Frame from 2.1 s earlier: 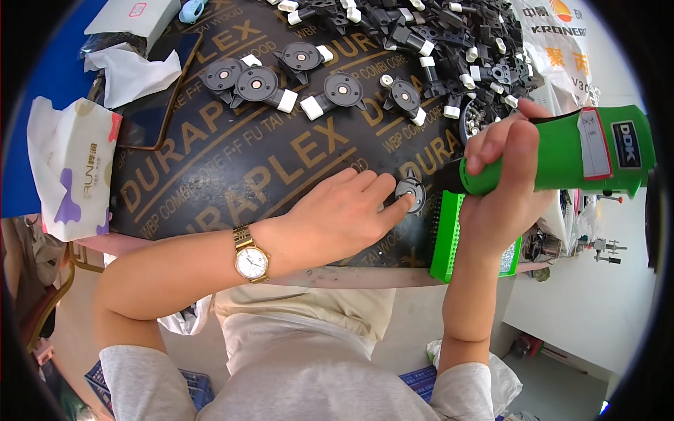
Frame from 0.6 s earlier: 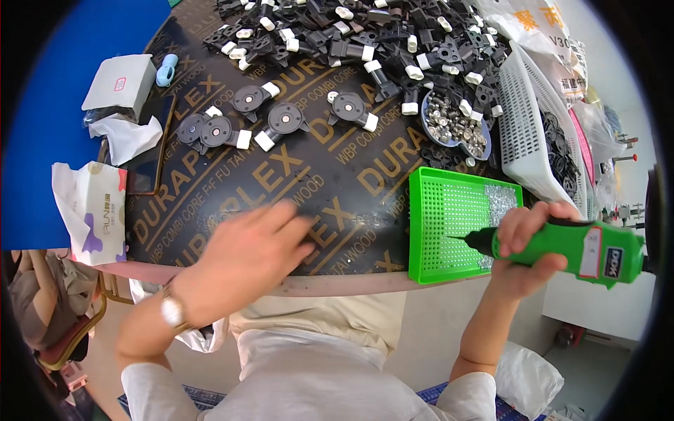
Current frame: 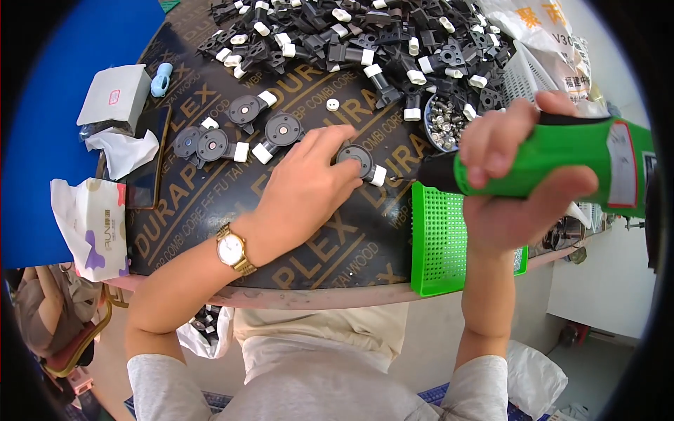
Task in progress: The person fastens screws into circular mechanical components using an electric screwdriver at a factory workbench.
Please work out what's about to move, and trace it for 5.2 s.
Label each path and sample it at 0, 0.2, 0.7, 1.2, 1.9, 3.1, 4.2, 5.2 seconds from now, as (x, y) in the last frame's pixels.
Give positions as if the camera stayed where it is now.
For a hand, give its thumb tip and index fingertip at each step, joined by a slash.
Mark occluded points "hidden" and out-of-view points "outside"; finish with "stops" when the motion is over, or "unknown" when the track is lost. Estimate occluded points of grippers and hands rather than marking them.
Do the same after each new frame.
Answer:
green electric screwdriver: (558, 160) (522, 120) (495, 109) (473, 80) (570, 269) (554, 265) (463, 135) (562, 259)
black circular component with white tip: (356, 162) (356, 173) (358, 175) (354, 176) (358, 184) (361, 206) (366, 208) (363, 214)
left hand: (349, 180)/(353, 166) (356, 192)/(351, 178) (359, 197)/(353, 182) (358, 192)/(368, 135) (354, 202)/(376, 156) (346, 220)/(381, 171) (365, 231)/(370, 186) (355, 230)/(379, 191)
right hand: (603, 196)/(536, 77) (563, 144)/(473, 50) (474, 130)/(440, 60) (362, 108)/(387, 77) (576, 321)/(563, 212) (557, 297)/(550, 210) (409, 168)/(413, 93) (576, 279)/(556, 205)

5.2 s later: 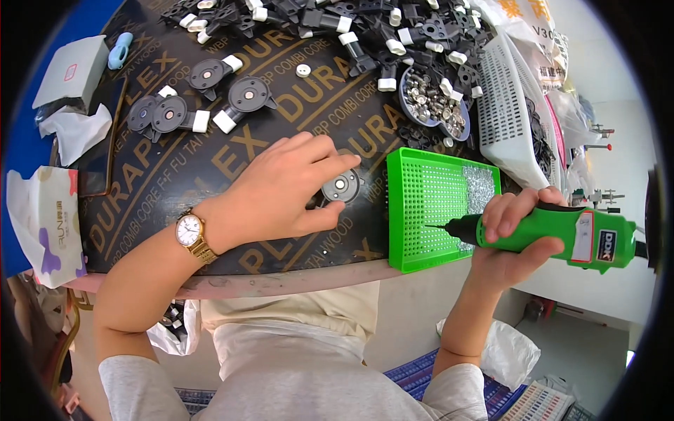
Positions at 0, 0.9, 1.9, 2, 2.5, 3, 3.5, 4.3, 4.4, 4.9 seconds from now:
green electric screwdriver: (553, 232) (556, 233) (527, 192) (529, 201) (532, 216) (514, 173) (485, 110) (560, 270) (549, 262) (544, 252)
black circular component with white tip: (339, 185) (340, 195) (343, 190) (345, 197) (347, 199) (344, 193) (349, 191) (179, 331) (175, 332) (147, 305)
left hand: (329, 204)/(355, 161) (343, 219)/(352, 156) (348, 204)/(350, 169) (347, 201)/(348, 181) (346, 197)/(346, 186) (345, 220)/(348, 168) (352, 217)/(347, 173) (187, 339)/(203, 308) (169, 342)/(178, 325) (149, 310)/(146, 289)
right hand: (569, 251)/(544, 180) (587, 263)/(564, 172) (574, 280)/(527, 105) (581, 298)/(555, 125) (584, 323)/(584, 152) (559, 264)/(507, 98) (396, 92)/(414, 71) (560, 308)/(553, 209) (550, 300)/(545, 207) (532, 284)/(525, 200)

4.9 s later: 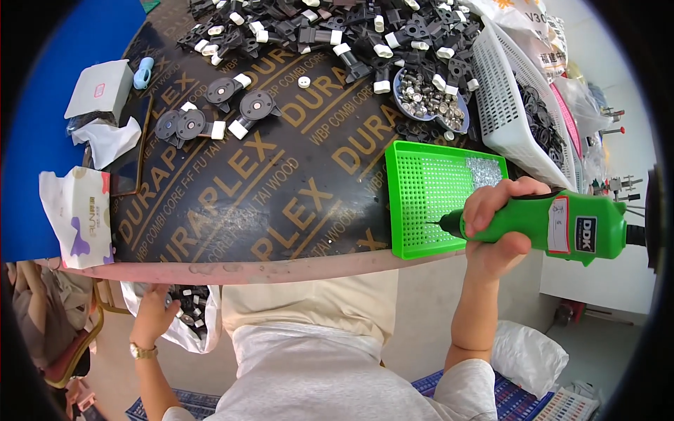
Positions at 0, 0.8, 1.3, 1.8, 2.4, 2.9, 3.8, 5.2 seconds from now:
green electric screwdriver: (539, 223) (522, 98) (419, 34) (395, 12) (376, 6) (545, 207) (560, 211) (410, 22)
black circular component with white tip: (256, 105) (325, 147) (329, 147) (329, 148) (338, 154) (329, 160) (323, 161) (331, 165)
left hand: (172, 303)/(171, 284) (305, 167)/(327, 145) (300, 180)/(330, 146) (303, 178)/(328, 148) (310, 186)/(335, 153) (309, 201)/(334, 163) (318, 202)/(329, 162) (325, 204)/(334, 165)
right hand: (526, 255)/(516, 175) (565, 153)/(472, 35) (376, 48)/(368, 14) (324, 42)/(336, 21) (296, 64)/(316, 26) (550, 241)/(513, 164) (585, 269)/(550, 159) (308, 63)/(339, 49)

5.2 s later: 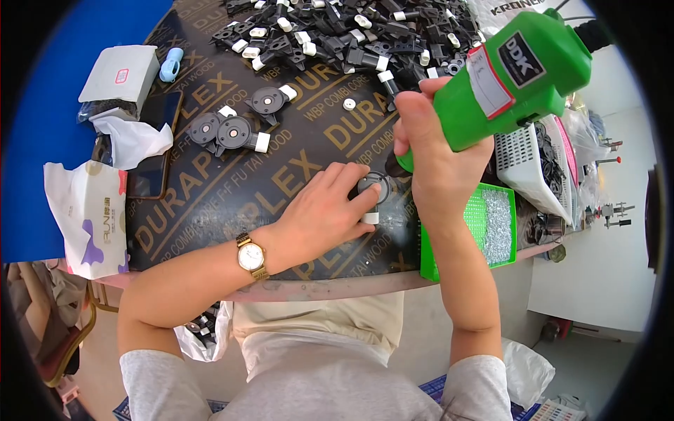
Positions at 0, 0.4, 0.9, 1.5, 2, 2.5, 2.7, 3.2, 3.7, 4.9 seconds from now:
green electric screwdriver: (493, 89) (565, 256) (550, 264) (545, 237) (509, 198) (502, 156) (497, 133) (560, 288) (549, 278) (568, 285)
black circular component with white tip: (373, 189) (362, 184) (361, 183) (369, 185) (369, 185) (371, 185) (372, 186) (305, 238) (170, 302) hidden
black circular component with white tip: (268, 101) (268, 101) (268, 101) (268, 101) (268, 101) (268, 101) (268, 101) (268, 101) (268, 101) (290, 110)
left hand: (361, 225)/(377, 191) (358, 222)/(368, 186) (354, 224)/(365, 184) (359, 223)/(373, 188) (360, 225)/(373, 187) (365, 223)/(372, 190) (369, 225)/(370, 194) (313, 264)/(311, 229) (178, 305)/(167, 298) (293, 139)/(290, 113)
right hand: (398, 102)/(421, 92) (567, 286)/(552, 214) (545, 290)/(535, 229) (552, 324)/(549, 174) (488, 276)/(476, 137) (429, 134)/(440, 119) (408, 121)/(430, 108) (558, 302)/(553, 244) (547, 290)/(540, 238) (577, 312)/(579, 228)

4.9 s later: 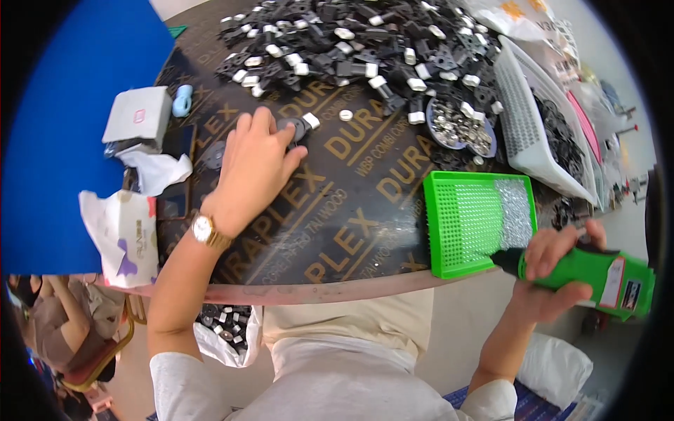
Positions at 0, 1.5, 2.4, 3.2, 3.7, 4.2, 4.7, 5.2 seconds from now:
green electric screwdriver: (579, 274) (440, 69) (581, 239) (578, 264) (516, 190) (480, 144) (491, 145) (568, 274)
black circular component with white tip: (291, 131) (377, 183) (376, 194) (381, 197) stops
left hand: (297, 156)/(291, 134) (360, 211)/(368, 193) (374, 224)/(377, 199) (374, 225)/(380, 197) (384, 235)/(384, 205) (391, 229)/(384, 202) (393, 225)/(386, 197) (363, 212)/(384, 204)
right hand: (588, 304)/(589, 208) (363, 101)/(404, 82) (577, 264)/(556, 192) (568, 292)/(562, 215) (515, 220)/(470, 131) (395, 149)/(417, 133) (413, 153)/(433, 144) (567, 281)/(564, 234)

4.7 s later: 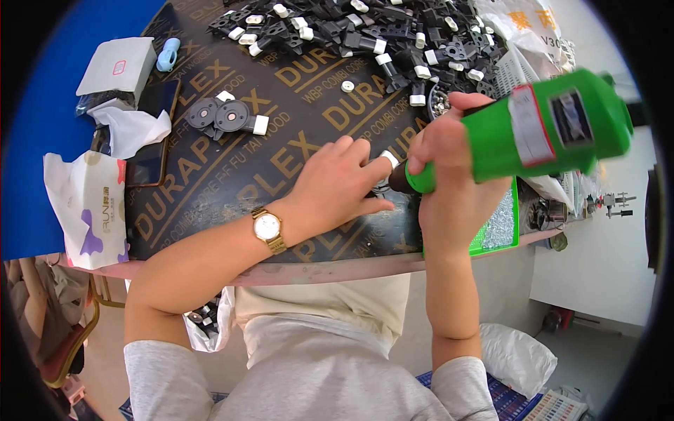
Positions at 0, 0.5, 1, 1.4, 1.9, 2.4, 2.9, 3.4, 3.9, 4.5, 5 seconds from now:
green electric screwdriver: (516, 132) (558, 263) (554, 260) (553, 258) (552, 255) (548, 212) (526, 162) (517, 117) (571, 256) (556, 248) (561, 253)
black circular component with white tip: (379, 177) (377, 176) (372, 176) (373, 175) (372, 175) (384, 202) (383, 201) (394, 202) (255, 277) (177, 287) hidden
left hand: (383, 202)/(379, 172) (353, 186)/(377, 179) (348, 180)/(369, 179) (348, 179)/(371, 179) (348, 182)/(371, 182) (364, 239)/(384, 210) (366, 238)/(383, 212) (378, 229)/(388, 216) (267, 302)/(254, 272) (181, 299)/(168, 278) (228, 182)/(220, 146)
right hand: (440, 126)/(454, 121) (559, 269)/(553, 226) (546, 270)/(544, 222) unknown

